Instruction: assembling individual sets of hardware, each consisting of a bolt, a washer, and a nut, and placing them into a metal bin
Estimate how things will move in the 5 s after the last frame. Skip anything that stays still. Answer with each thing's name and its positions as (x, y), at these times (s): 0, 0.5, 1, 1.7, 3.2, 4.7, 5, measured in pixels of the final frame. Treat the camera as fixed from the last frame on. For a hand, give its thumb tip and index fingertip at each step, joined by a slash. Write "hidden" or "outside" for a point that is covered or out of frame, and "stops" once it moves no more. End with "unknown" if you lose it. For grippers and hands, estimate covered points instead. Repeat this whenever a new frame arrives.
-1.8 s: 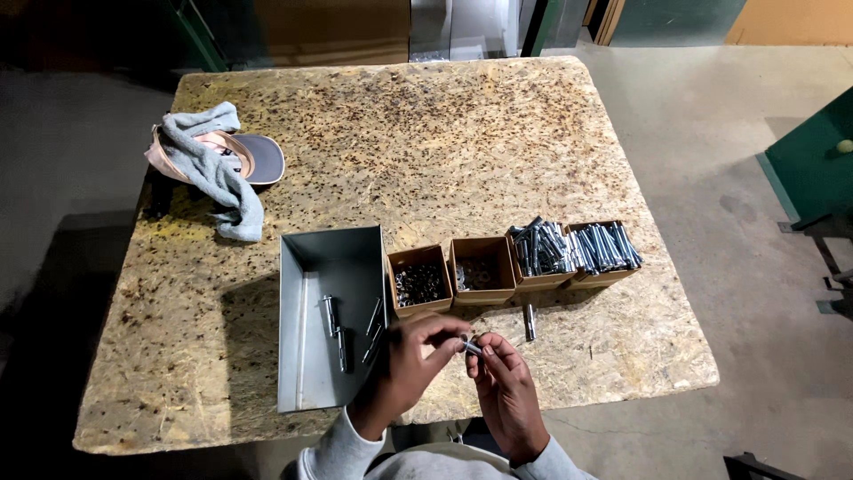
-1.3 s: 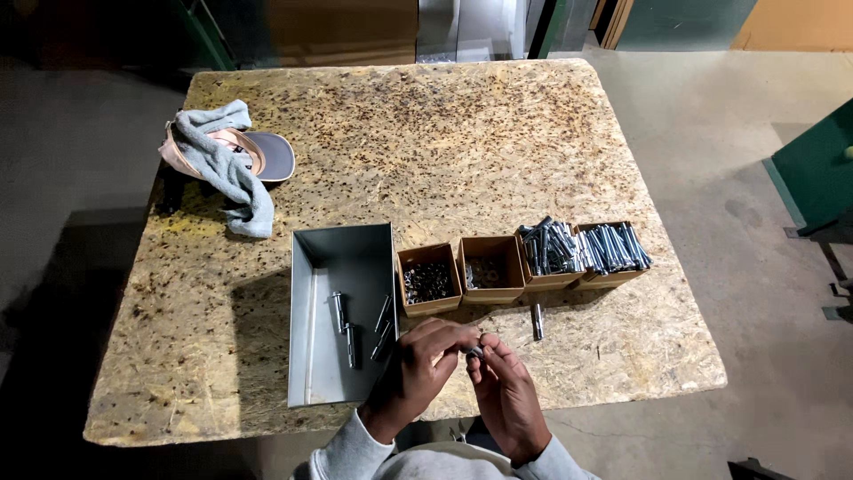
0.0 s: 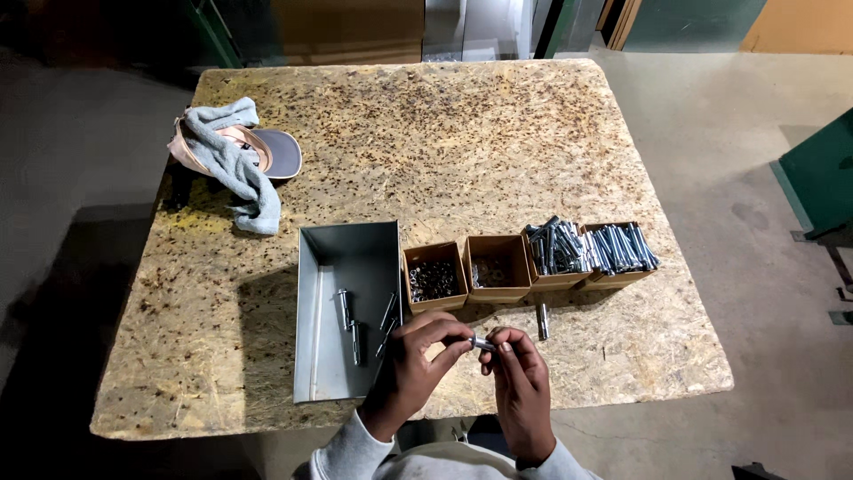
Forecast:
silver sleeved bolt with washer and nut: (484, 345) (493, 341) (507, 336) (520, 337) (501, 335) (365, 342) (365, 341)
left hand: (470, 342)/(471, 337) (481, 337)/(479, 334) (501, 343)/(506, 333) (527, 336)/(525, 330) (499, 335)/(510, 321) (367, 324)/(367, 311) (354, 335)/(352, 321)
right hand: (503, 344)/(496, 341) (512, 340)/(505, 337) (516, 331)/(513, 327) (517, 332)/(516, 323) (509, 330)/(506, 323) (497, 352)/(492, 354) (552, 324)/(550, 319)

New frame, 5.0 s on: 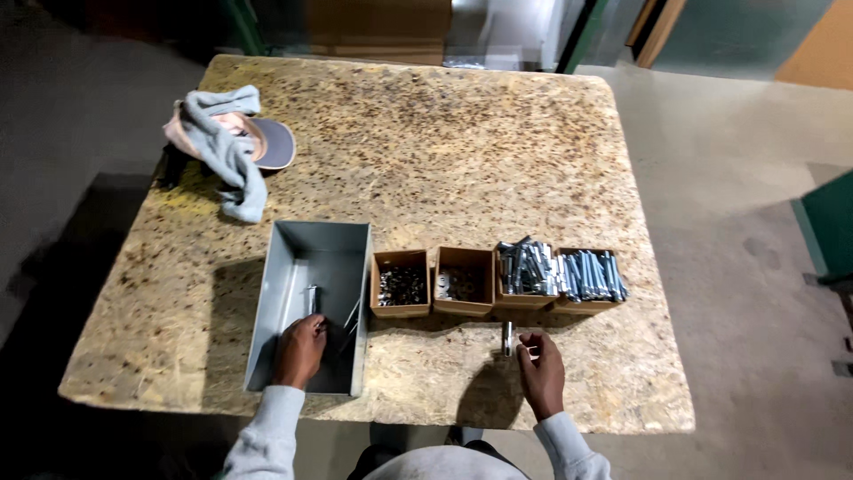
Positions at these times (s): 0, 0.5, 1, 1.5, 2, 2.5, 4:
silver metal sleeve: (508, 339) (508, 339) (508, 339) (508, 334) (518, 316) (551, 342) (520, 354)
long silver bolt: hidden hidden hidden (630, 289) (560, 350) (550, 347) (519, 354)
left hand: (325, 332)/(326, 318) (356, 319)/(360, 308) (504, 341)/(504, 335) (511, 343)/(508, 327) (516, 317)/(505, 300) (551, 353)/(543, 342) (485, 275)/(483, 274)
right hand: (521, 346)/(520, 340) (604, 321)/(608, 319) (617, 301)/(621, 300) (641, 310)/(645, 304) (590, 372)/(590, 364) (551, 362)/(543, 355) (535, 371)/(525, 356)

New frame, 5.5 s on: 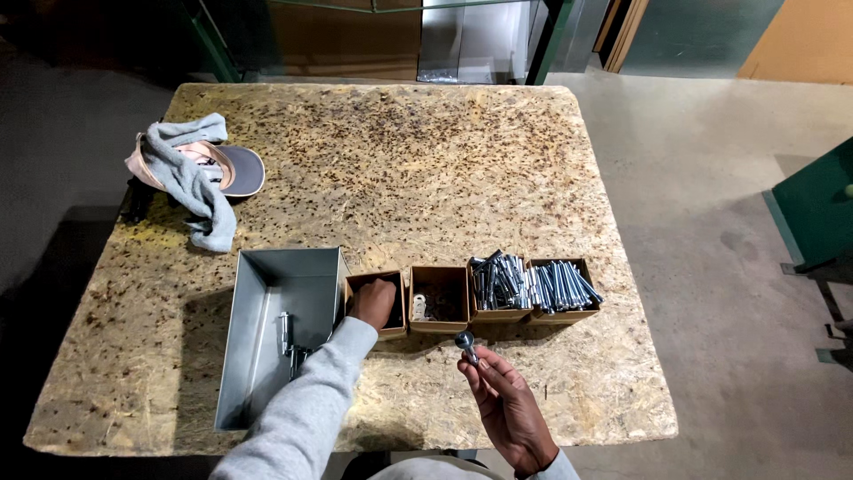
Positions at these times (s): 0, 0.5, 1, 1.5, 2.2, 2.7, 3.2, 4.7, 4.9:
silver metal sleeve: (469, 351) (455, 345) (447, 341) (430, 337) (421, 328) (416, 327) (416, 328) (400, 340) (405, 348)
long silver bolt: (469, 351) (455, 345) (447, 341) (434, 340) (421, 328) (417, 327) (419, 327) (403, 341) (409, 349)
flat metal washer: (464, 340) (449, 335) (440, 331) (422, 333) (406, 324) (396, 325) (395, 327) (379, 335) (383, 347)
small hex nut: hidden hidden hidden (406, 321) (398, 321) (389, 323) (389, 326) (373, 334) (377, 346)
left hand: (377, 300)/(384, 309) (381, 307)/(386, 309) (379, 311)/(386, 309) (401, 325)/(404, 317) (395, 327)/(395, 317) (389, 323)/(391, 317) (390, 329)/(389, 319) (374, 343)/(371, 331) (375, 352)/(373, 344)
right hand: (483, 367)/(476, 350) (467, 359)/(461, 344) (460, 355)/(454, 341) (451, 351)/(446, 337) (444, 334)/(438, 323) (442, 326)/(438, 314) (445, 322)/(440, 321) (430, 330)/(430, 370) (430, 334)/(444, 372)

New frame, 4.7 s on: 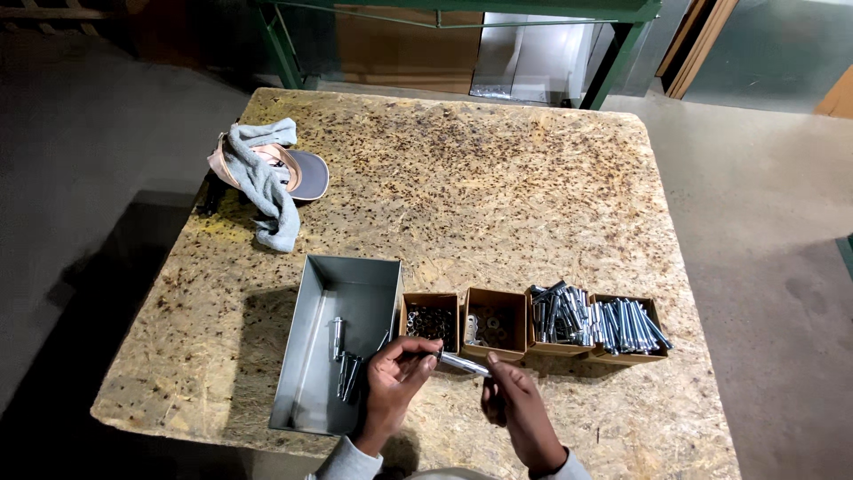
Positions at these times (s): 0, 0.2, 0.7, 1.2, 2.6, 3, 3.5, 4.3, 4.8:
silver metal sleeve: (461, 363) (466, 371) (452, 375) (460, 374) (449, 392) (442, 407) (442, 398) (333, 328) hidden
long silver bolt: (464, 364) (470, 373) (452, 375) (460, 374) (449, 390) (442, 405) (442, 398) (333, 328) hidden
flat metal washer: (440, 355) (443, 367) (438, 365) (452, 366) (446, 387) (441, 403) hidden hidden hidden
small hex nut: (436, 353) (439, 366) (435, 362) (449, 365) (446, 385) (441, 401) hidden hidden hidden
left hand: (436, 363)/(434, 350) (437, 372)/(436, 364) (432, 366)/(428, 350) (437, 366)/(444, 347) (438, 394)/(444, 378) (430, 390)/(450, 387) (433, 382)/(431, 380) (328, 298)/(324, 294) (505, 309)/(509, 299)
right hand: (491, 355)/(488, 397) (490, 359)/(503, 401) (466, 373)/(467, 398) (471, 375)/(472, 393) (461, 391)/(458, 418) (453, 398)/(457, 426) (456, 403)/(466, 434) (668, 358)/(680, 335) (664, 351)/(671, 342)

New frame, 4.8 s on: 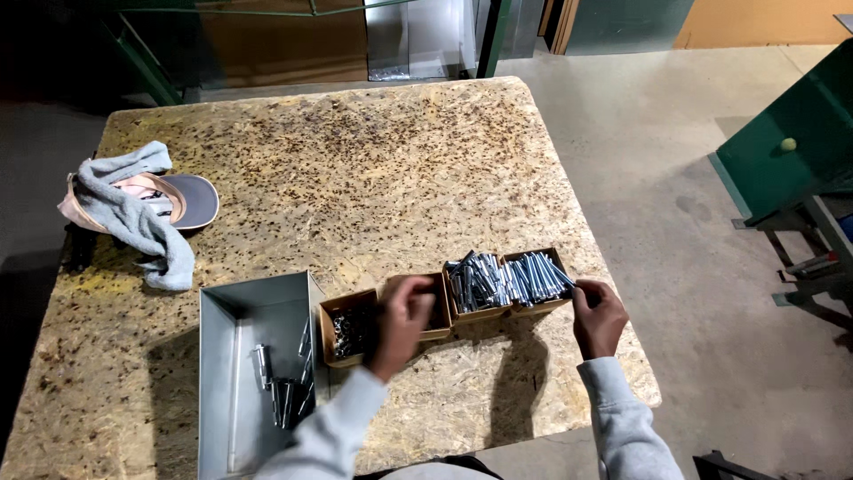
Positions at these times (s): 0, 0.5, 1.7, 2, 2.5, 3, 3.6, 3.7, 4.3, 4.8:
long silver bolt: (562, 277) (536, 322) (479, 341) (494, 355) (490, 366) (481, 356) (460, 358) stops
silver metal sleeve: hidden (464, 273) (479, 341) (494, 355) (492, 368) (481, 356) (460, 358) (459, 363) stops
flat metal washer: hidden hidden hidden hidden hidden (456, 335) (447, 349) (450, 356) (461, 353) (459, 354)
left hand: (421, 291)/(424, 280) (468, 275)/(456, 276) (479, 340)/(474, 335) (439, 298)/(438, 294) (421, 296)/(429, 307) (450, 331)/(453, 328) (448, 348)/(453, 342) (450, 350)/(454, 343) (378, 312)/(377, 305) (362, 320)/(369, 323)
right hand: (574, 291)/(578, 281) (555, 344)/(552, 337) (493, 352)/(486, 340) (508, 367)/(502, 363) (509, 372)/(501, 370) (504, 362)/(491, 357) (475, 362)/(467, 355) stops

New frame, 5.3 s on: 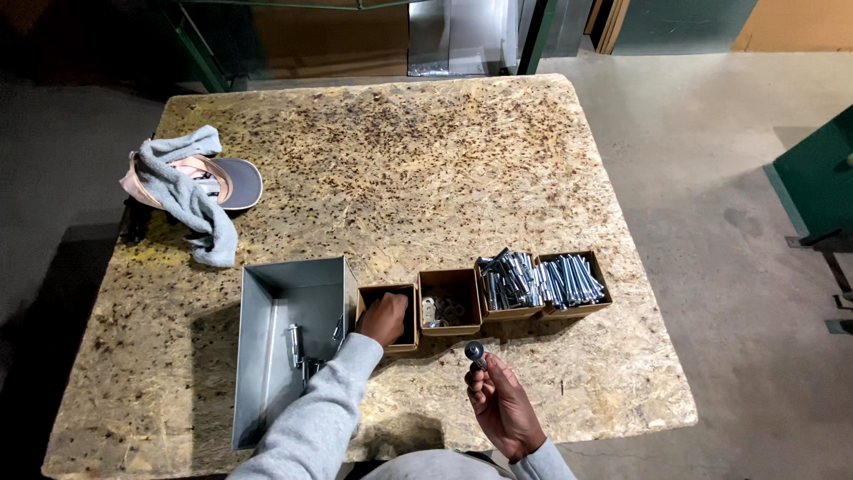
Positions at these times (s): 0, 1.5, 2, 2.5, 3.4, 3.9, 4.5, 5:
long silver bolt: (477, 357) (461, 362) (460, 364) (458, 362) (442, 363) (433, 357) (431, 360) (425, 366)
silver metal sleeve: (478, 361) (461, 362) (460, 364) (458, 362) (438, 362) (430, 358) (427, 360) (423, 365)
flat metal washer: (473, 351) (448, 359) (443, 362) (438, 359) (416, 361) (410, 355) (408, 360) (404, 364)
small hex nut: hidden (441, 358) (437, 360) (433, 359) (411, 360) (406, 353) (403, 358) (399, 363)
left hand: (391, 315)/(395, 318) (442, 361)/(443, 355) (439, 363)/(439, 360) (430, 364)/(433, 357) (413, 364)/(412, 355) (410, 359)/(409, 351) (405, 363)/(406, 356) (402, 366)/(402, 359)
right hand: (489, 360)/(483, 357) (483, 365)/(471, 359) (487, 363)/(473, 355) (485, 355)/(485, 365) (462, 349)/(474, 394) (461, 358)/(458, 359) (461, 352)/(440, 368) (453, 362)/(442, 360)

